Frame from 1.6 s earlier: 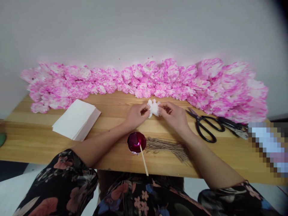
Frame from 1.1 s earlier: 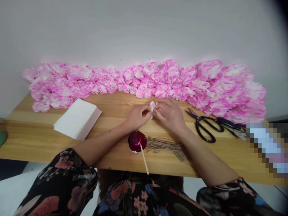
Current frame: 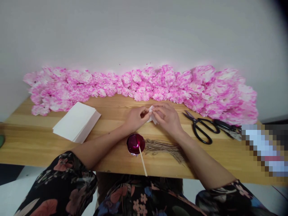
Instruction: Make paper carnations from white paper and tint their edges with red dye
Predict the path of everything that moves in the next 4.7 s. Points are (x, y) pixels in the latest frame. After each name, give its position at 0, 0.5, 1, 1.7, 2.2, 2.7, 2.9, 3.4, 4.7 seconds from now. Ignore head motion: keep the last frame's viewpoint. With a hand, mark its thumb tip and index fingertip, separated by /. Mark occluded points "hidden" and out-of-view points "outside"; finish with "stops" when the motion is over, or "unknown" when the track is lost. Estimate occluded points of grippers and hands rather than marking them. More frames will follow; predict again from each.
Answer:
white paper flower: (152, 115) (152, 113) (150, 115) (151, 113) (152, 112) (154, 113) (154, 110) (152, 109) (149, 109)
left hand: (150, 114)/(149, 117) (148, 113)/(149, 116) (149, 113)/(149, 113) (149, 114)/(149, 116) (148, 113)/(147, 117) (149, 114)/(148, 119) (148, 111)/(145, 115) (148, 108)/(145, 114) (148, 112)/(145, 105)
right hand: (154, 112)/(151, 112) (156, 110)/(154, 109) (153, 112)/(150, 112) (154, 111)/(153, 110) (158, 108)/(157, 109) (158, 106)/(158, 109) (165, 102)/(163, 104) (159, 109)/(159, 108) (151, 115)/(151, 108)

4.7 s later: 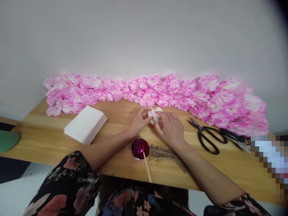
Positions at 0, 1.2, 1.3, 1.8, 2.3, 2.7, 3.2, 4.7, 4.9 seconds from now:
white paper flower: (154, 115) (157, 118) (158, 117) (161, 120) (157, 114) (157, 115) (157, 114) (158, 118) (163, 112)
left hand: (153, 117)/(150, 111) (154, 119)/(154, 116) (153, 120)/(154, 118) (155, 123)/(157, 124) (154, 116)/(151, 114) (155, 119)/(153, 115) (153, 118)/(150, 116) (158, 119)/(154, 115) (155, 112)/(153, 109)
right hand: (156, 120)/(156, 114) (163, 116)/(162, 117) (164, 115)/(163, 116) (163, 112)/(162, 115) (167, 113)/(167, 116) (158, 119)/(159, 121) (171, 112)/(169, 111) (160, 120)/(160, 121) (166, 117)/(163, 113)

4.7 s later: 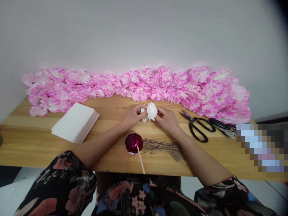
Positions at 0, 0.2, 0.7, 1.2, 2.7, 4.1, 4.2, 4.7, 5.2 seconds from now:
white paper flower: (150, 112) (155, 106) (149, 110) (149, 111) (149, 106) stops
left hand: (150, 113)/(147, 109) (147, 106)/(145, 103) (148, 111)/(143, 116) (145, 108)/(144, 116) (148, 112)/(148, 114) (148, 114)/(147, 116) stops
right hand: (153, 114)/(152, 115) (159, 110)/(156, 106) (164, 119)/(158, 113) (157, 131)/(164, 138) (152, 115)/(145, 111) (151, 115)/(149, 117) stops

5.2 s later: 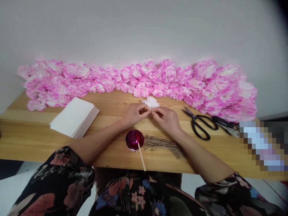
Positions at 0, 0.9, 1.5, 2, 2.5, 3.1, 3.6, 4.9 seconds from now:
white paper flower: (152, 103) (150, 105) (151, 104) (153, 104) (151, 106) (152, 106) (152, 103) (152, 111)
right hand: (153, 113)/(151, 114) (155, 110)/(154, 112) (155, 109)/(152, 106) (152, 112)/(149, 111) (154, 110)/(152, 106) (154, 110)/(151, 111) stops

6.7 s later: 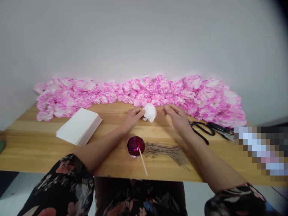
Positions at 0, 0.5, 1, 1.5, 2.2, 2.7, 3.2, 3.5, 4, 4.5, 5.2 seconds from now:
left hand: (148, 109)/(144, 115) (144, 107)/(143, 113) (145, 108)/(145, 113) (146, 109)/(145, 114) (148, 116)/(150, 108) (150, 118)/(152, 118) (148, 119)/(148, 121) (146, 114)/(146, 118) (147, 115)/(146, 117) (148, 117)/(149, 118) (147, 115)/(147, 116)

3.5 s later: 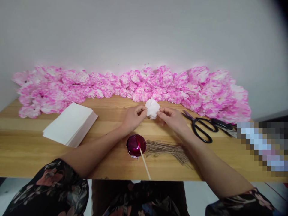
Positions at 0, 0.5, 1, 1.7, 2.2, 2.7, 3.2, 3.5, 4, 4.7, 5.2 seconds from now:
white paper flower: (152, 109) (150, 109) (153, 110) (152, 112) (154, 113) (152, 112) (153, 114) (154, 111) (153, 107) (154, 112) (155, 110)
left hand: (147, 111)/(147, 115) (147, 111)/(146, 114) (150, 113)/(150, 115) (147, 112)/(148, 113) (151, 114)/(152, 115) (148, 109)/(147, 112) (152, 113)/(151, 112) (149, 109)/(149, 111) (146, 106)/(143, 110) (149, 109)/(144, 111) (147, 104)/(147, 107)
right hand: (157, 113)/(157, 117) (156, 114)/(154, 116) (155, 114)/(153, 112) (157, 112)/(154, 112) (157, 111)/(154, 111) (158, 110)/(156, 111) (156, 110)/(154, 111) (159, 107)/(157, 108) (166, 102)/(162, 98) (160, 108)/(155, 103) (157, 111)/(156, 103)

